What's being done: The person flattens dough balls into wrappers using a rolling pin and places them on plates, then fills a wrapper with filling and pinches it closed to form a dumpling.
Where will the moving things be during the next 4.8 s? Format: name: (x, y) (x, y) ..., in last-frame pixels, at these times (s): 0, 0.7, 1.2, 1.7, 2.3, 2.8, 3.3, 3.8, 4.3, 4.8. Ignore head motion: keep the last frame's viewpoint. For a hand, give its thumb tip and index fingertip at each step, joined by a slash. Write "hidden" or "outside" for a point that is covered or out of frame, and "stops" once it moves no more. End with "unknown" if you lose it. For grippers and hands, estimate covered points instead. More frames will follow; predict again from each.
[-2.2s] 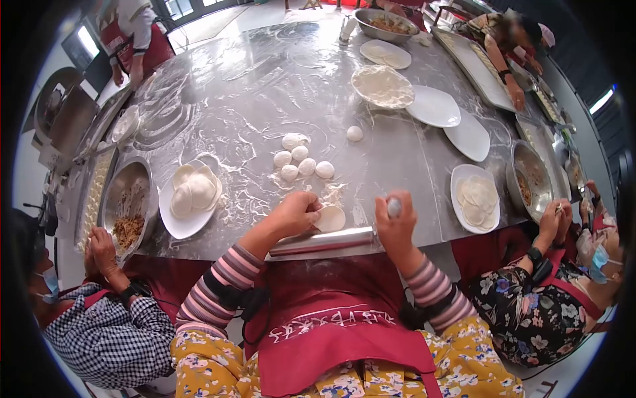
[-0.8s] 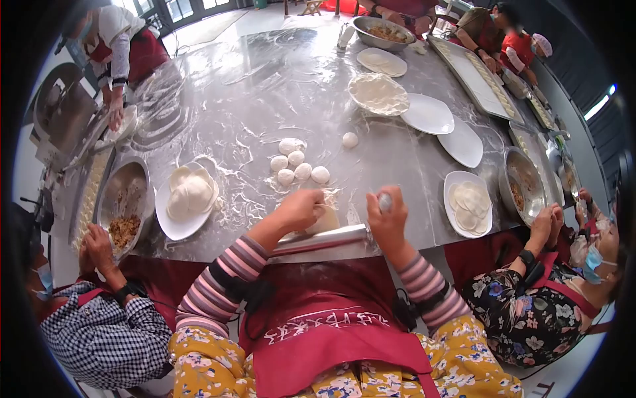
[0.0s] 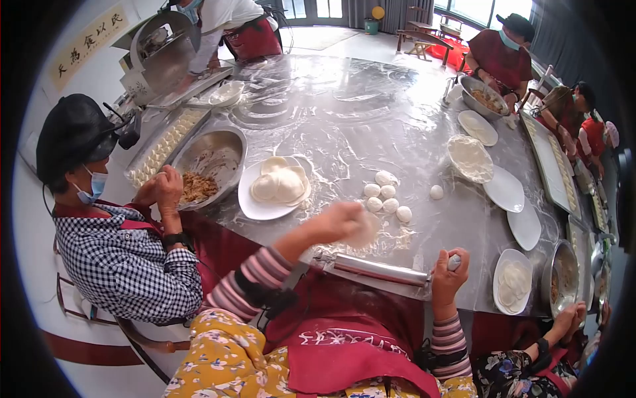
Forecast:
flat dough wrapper: (361, 229) (281, 182) stops
white dough piece: (404, 214) (404, 214) (403, 234) (391, 249) (393, 256) (395, 257) (395, 256) (393, 255) (391, 257) (398, 258)
left hand: (357, 225)/(357, 219) (397, 198)/(399, 194) (399, 234)/(401, 228) (388, 244)/(386, 242) (390, 248)/(388, 245) stops
right hand: (443, 251)/(449, 256) (439, 255)/(448, 257) (440, 259)/(447, 262) (438, 240)/(447, 243) (441, 239)/(449, 242) (441, 242)/(450, 244) (442, 245)/(451, 248) (440, 253)/(450, 256) (440, 257)/(449, 260) (442, 251)/(450, 253)

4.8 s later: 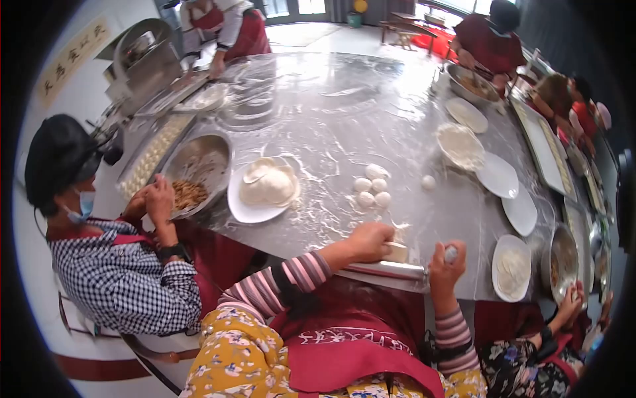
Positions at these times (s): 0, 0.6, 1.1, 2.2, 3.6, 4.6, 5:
steel rolling pin with handle: (380, 269) (376, 266) (387, 266) (381, 265) (382, 261) (384, 260) (388, 251)
white dough piece: (395, 253) (268, 186) stops
white dough piece: (428, 182) (428, 182) (435, 177) (389, 248) (393, 247) (397, 246) (399, 238)
left hand: (386, 245)/(383, 241) (280, 152)/(275, 145) (429, 184)/(436, 174) (384, 241)/(380, 239) (390, 241)/(387, 237) (394, 239)/(388, 236) (396, 239)/(393, 236)
right hand: (438, 243)/(446, 245) (437, 245)/(444, 250) (437, 241)/(447, 244) (436, 237)/(445, 239) (435, 236)/(444, 237) (437, 230)/(446, 233) (434, 215)/(444, 217)

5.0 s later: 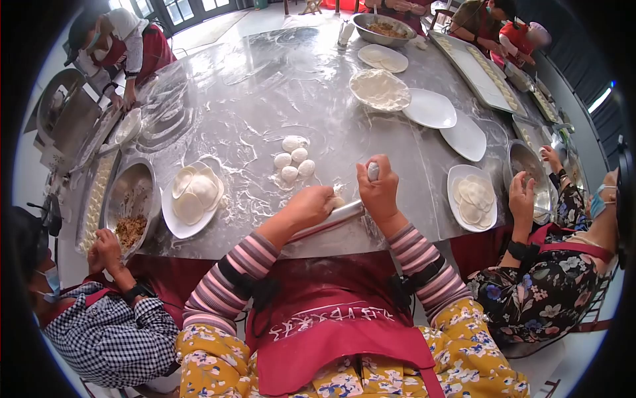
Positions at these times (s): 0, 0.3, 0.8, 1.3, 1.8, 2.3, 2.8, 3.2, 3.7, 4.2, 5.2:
steel rolling pin with handle: (324, 220) (321, 241) (323, 243) (320, 240) (318, 241) (321, 222) (322, 222) (321, 221) (326, 219) (324, 223) (323, 231)
white dough piece: (337, 201) (331, 221) (329, 220) (195, 195) stops
white dough piece: (289, 173) (289, 173) (289, 173) (289, 173) (287, 174) (310, 187) (334, 200) (332, 204) (332, 204) (337, 208) (336, 214)
left hand: (331, 205)/(327, 202) (322, 214)/(321, 211) (315, 215)/(314, 211) (188, 173)/(184, 165) (295, 170)/(284, 167) (325, 208)/(324, 203) (331, 206)/(329, 203) (324, 204)/(322, 202) (329, 204)/(324, 206) (330, 208)/(326, 207) (328, 212)/(325, 210)
right hand: (362, 168)/(372, 167) (375, 195)/(385, 194) (375, 200)/(386, 201) (377, 199)/(386, 202) (376, 200)/(385, 202) (361, 168)/(372, 168) (361, 169)/(372, 169) (361, 166)/(371, 166) (362, 168)/(372, 167) (364, 171)/(374, 171) (370, 181)/(380, 180)

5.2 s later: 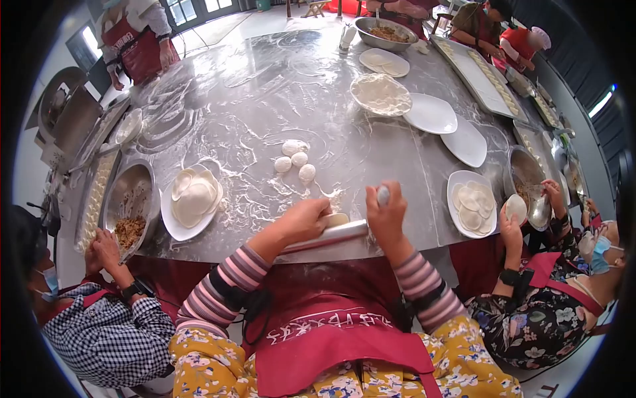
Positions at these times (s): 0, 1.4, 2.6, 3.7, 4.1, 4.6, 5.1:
white dough piece: (335, 220) (193, 196) stops
white dough piece: (307, 172) (307, 172) (329, 206) (334, 202) (332, 205) (332, 208) (330, 210)
left hand: (327, 218)/(324, 216) (182, 179)/(178, 174) (325, 208)/(323, 205) (328, 216)/(325, 215) (331, 218)/(327, 216) (327, 217)/(324, 214) (322, 219)/(324, 214)
right hand: (369, 187)/(380, 187) (377, 205)/(385, 209) (357, 169)/(368, 169) (367, 181)/(375, 178) (367, 176)/(375, 180) (369, 178)/(377, 181) (372, 180)/(378, 183)

